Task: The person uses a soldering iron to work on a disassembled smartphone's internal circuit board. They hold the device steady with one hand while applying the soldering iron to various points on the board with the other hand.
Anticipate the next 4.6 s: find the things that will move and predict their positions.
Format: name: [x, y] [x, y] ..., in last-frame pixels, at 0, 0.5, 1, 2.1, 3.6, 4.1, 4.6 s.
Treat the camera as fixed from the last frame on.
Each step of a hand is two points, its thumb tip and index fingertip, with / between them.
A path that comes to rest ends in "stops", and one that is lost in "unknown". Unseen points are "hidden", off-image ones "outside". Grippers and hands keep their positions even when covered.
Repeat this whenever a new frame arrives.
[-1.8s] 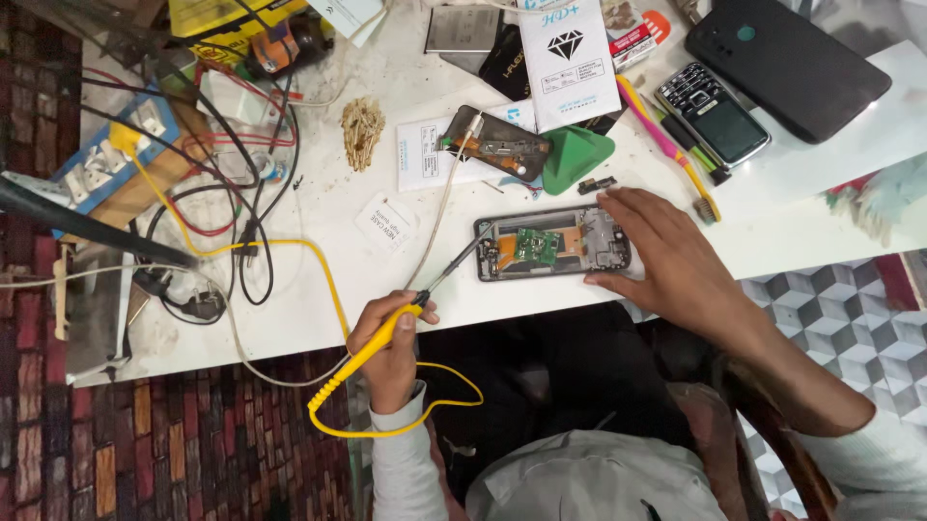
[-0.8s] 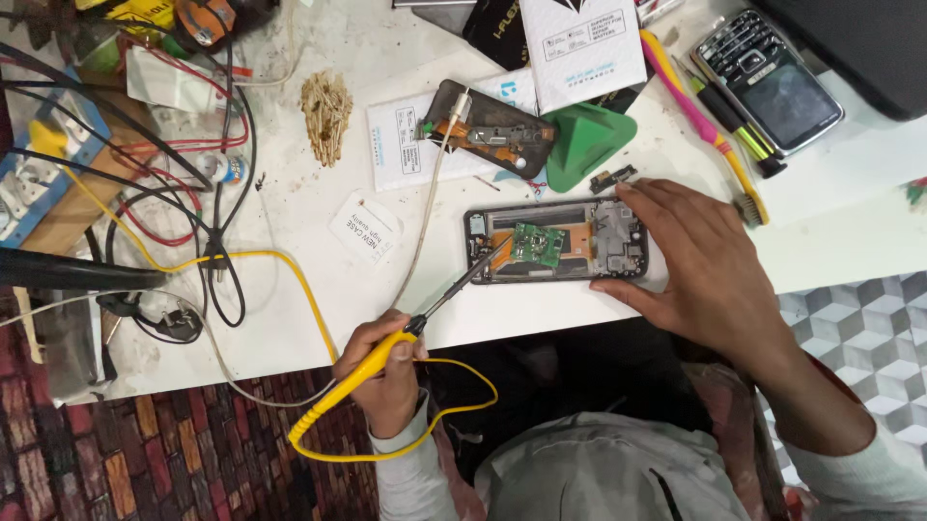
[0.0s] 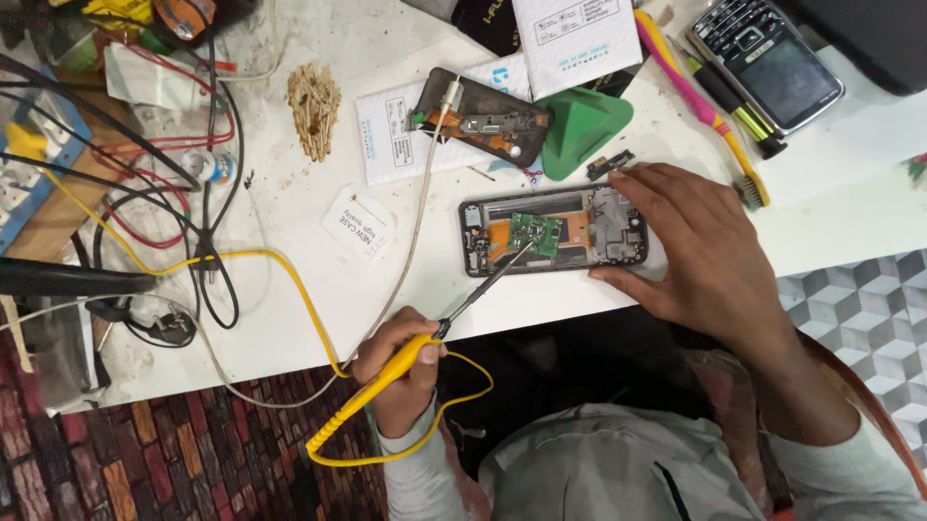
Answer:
yellow soldering iron: [408, 353] [407, 357] [408, 357] [406, 356] [399, 352] [391, 366] [412, 374]
left hand: [435, 335]/[431, 324] [434, 339]/[434, 326] [435, 337]/[435, 327] [431, 335]/[433, 326] [422, 340]/[418, 319] [409, 347]/[412, 328] [436, 344]/[432, 331]
right hand: [598, 276]/[619, 174] [595, 279]/[618, 176] [595, 278]/[618, 176] [594, 278]/[616, 177] [600, 284]/[623, 186] [561, 293]/[577, 214] [556, 287]/[566, 213]

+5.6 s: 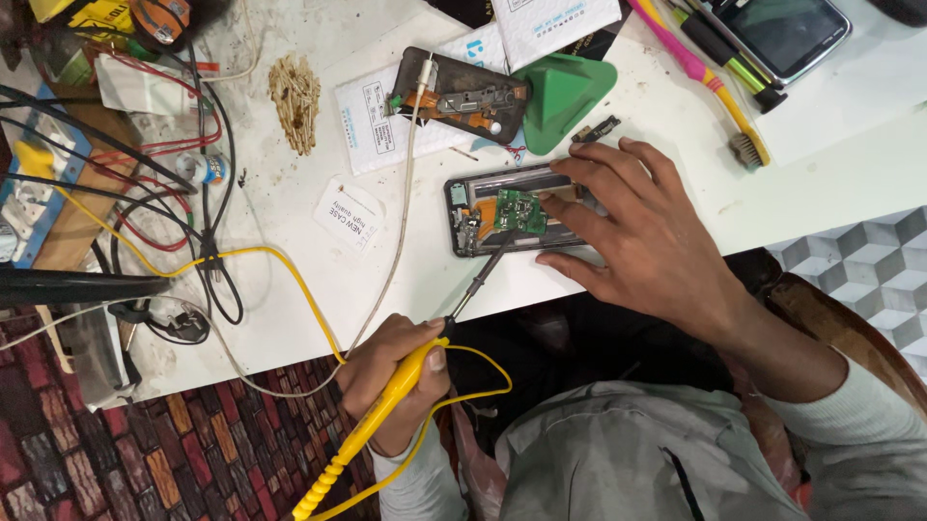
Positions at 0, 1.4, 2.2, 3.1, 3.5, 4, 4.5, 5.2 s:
yellow soldering iron: [416, 363] [433, 361] [440, 361] [444, 359] [444, 358] [440, 358] stops
left hand: [439, 332]/[431, 320] [456, 323]/[447, 315] [460, 332]/[454, 321] [464, 327]/[460, 317] [462, 327]/[458, 314] [461, 330]/[457, 317] [456, 330]/[454, 317] [450, 329]/[448, 315]
right hand: [547, 259]/[551, 203] [556, 230]/[548, 196] [548, 233]/[538, 161] stops

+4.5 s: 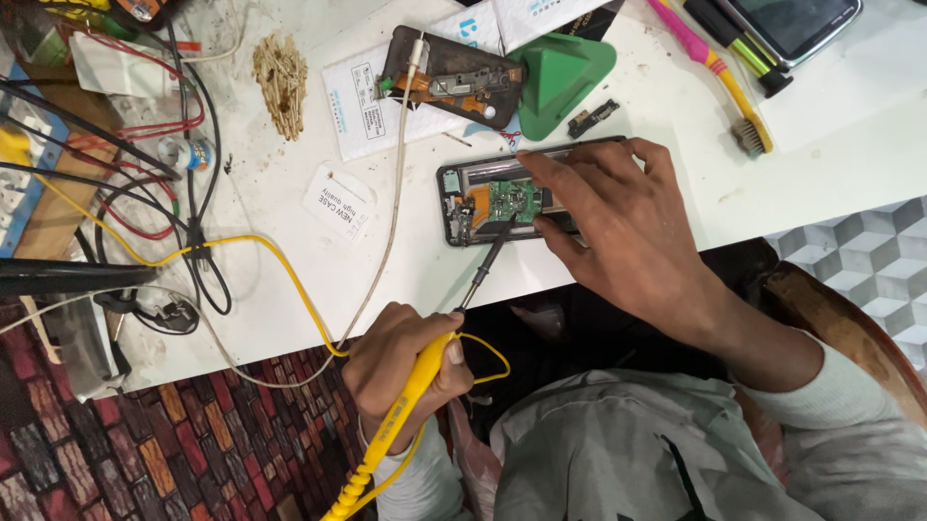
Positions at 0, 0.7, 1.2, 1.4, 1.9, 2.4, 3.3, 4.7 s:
left hand: [448, 328]/[447, 316] [442, 328]/[440, 313] [428, 332]/[429, 315] [433, 330]/[431, 312] stops

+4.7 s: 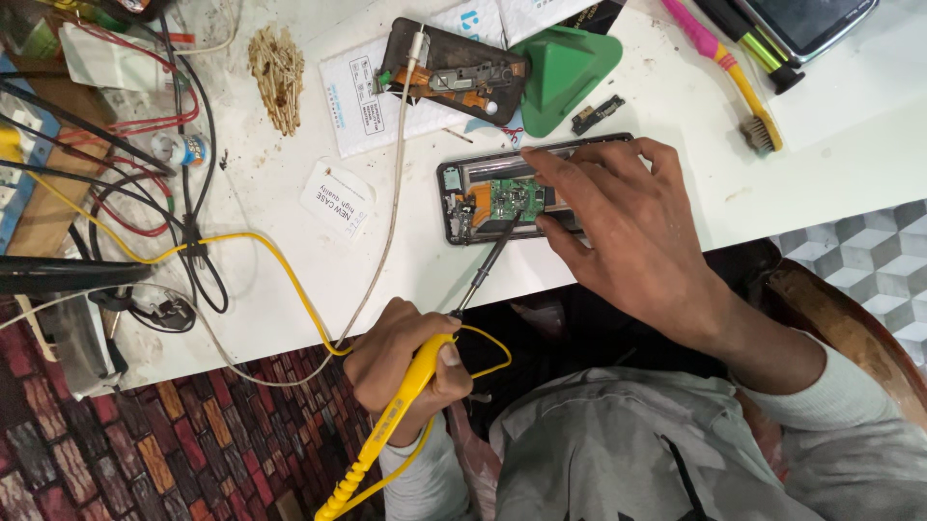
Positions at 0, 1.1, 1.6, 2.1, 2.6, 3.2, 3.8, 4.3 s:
yellow soldering iron: [427, 357] [386, 337] [383, 332] [373, 340] [378, 336] [394, 341] [434, 357] [416, 353]
left hand: [440, 331]/[443, 316] [392, 335]/[391, 309] [408, 317]/[390, 307] [396, 326]/[389, 310] [401, 318]/[395, 304] [416, 320]/[409, 309] [450, 338]/[447, 323] [438, 325]/[429, 317]
right hand: [543, 222]/[531, 148] [542, 222]/[533, 151] [530, 244]/[546, 170] [528, 250]/[548, 173] stops

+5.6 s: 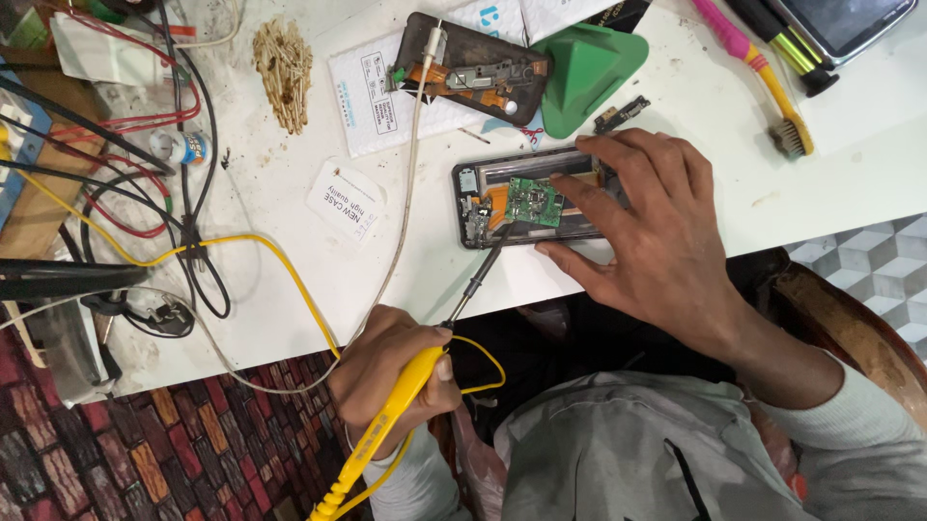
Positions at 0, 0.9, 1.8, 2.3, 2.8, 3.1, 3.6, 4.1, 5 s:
yellow soldering iron: [422, 365] [424, 361] [426, 360] [424, 359] [408, 338] [396, 326] [404, 336] stops
left hand: [442, 335]/[436, 325] [449, 331]/[438, 322] [448, 331]/[440, 322] [446, 330]/[435, 321] [431, 319]/[426, 305] [417, 310]/[415, 296] [426, 328]/[427, 303] stops

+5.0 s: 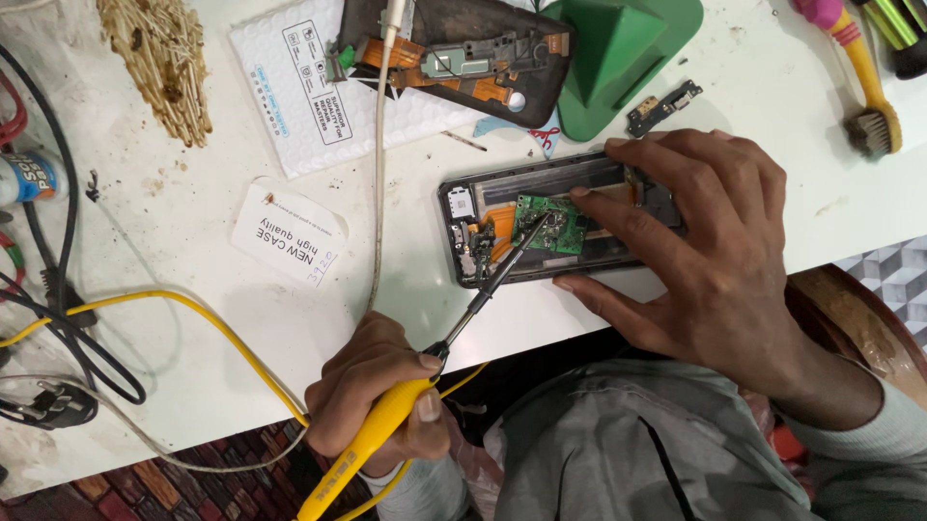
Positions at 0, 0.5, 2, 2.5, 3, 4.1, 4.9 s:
yellow soldering iron: [398, 402] [397, 404] [460, 462] [465, 456] stops
small green circuit board: [549, 224] [549, 226] [569, 233] [580, 228] [580, 227] [575, 225] [568, 221]
left hand: [421, 382]/[421, 358] [420, 384]/[418, 360] [486, 448]/[459, 414] [489, 439]/[463, 409] [490, 433]/[461, 401] [488, 435]/[460, 406] [482, 439]/[455, 408]
right hand: [564, 284]/[583, 201] [565, 286]/[583, 203] [589, 297]/[611, 207] [599, 298]/[624, 201] [596, 299]/[619, 202] [592, 299]/[615, 203] [595, 294]/[615, 208]

